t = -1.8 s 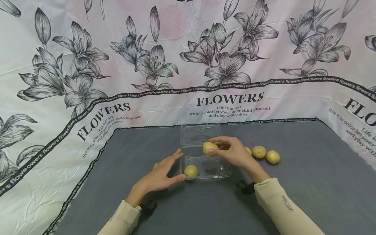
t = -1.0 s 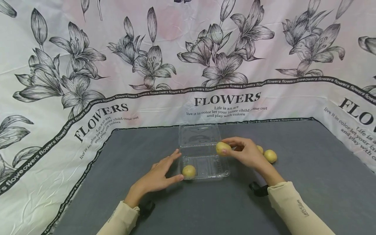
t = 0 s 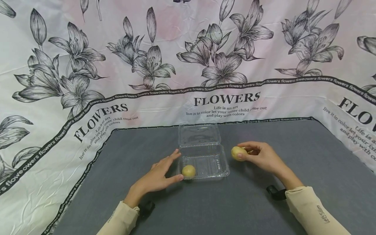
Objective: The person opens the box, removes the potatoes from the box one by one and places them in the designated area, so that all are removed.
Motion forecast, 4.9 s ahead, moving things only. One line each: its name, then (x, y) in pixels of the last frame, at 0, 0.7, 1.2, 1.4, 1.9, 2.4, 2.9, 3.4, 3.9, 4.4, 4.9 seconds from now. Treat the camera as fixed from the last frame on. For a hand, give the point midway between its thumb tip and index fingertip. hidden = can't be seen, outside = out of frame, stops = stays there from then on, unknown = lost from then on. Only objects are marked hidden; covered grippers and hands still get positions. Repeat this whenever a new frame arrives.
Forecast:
yellow potato: (239, 153) (242, 158) (244, 163) stops
right hand: (240, 151) (243, 154) (245, 160) (245, 159) (247, 159) (246, 159) (244, 155) (233, 151) (216, 152) (203, 158) (198, 162)

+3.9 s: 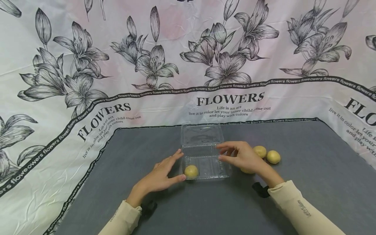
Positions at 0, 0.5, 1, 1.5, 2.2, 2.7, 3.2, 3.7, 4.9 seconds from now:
right hand: (219, 153) (206, 159) (200, 162) (197, 165) (193, 169) stops

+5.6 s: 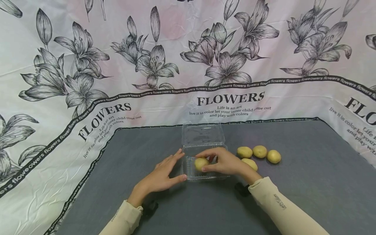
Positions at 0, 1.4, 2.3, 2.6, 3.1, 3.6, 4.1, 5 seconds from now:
yellow potato: (202, 164) (217, 158) (240, 153) (248, 154) (261, 157) (267, 163) (265, 166) (265, 166)
right hand: (201, 162) (217, 158) (240, 152) (249, 151) (260, 154) (265, 160) (264, 162) (263, 162)

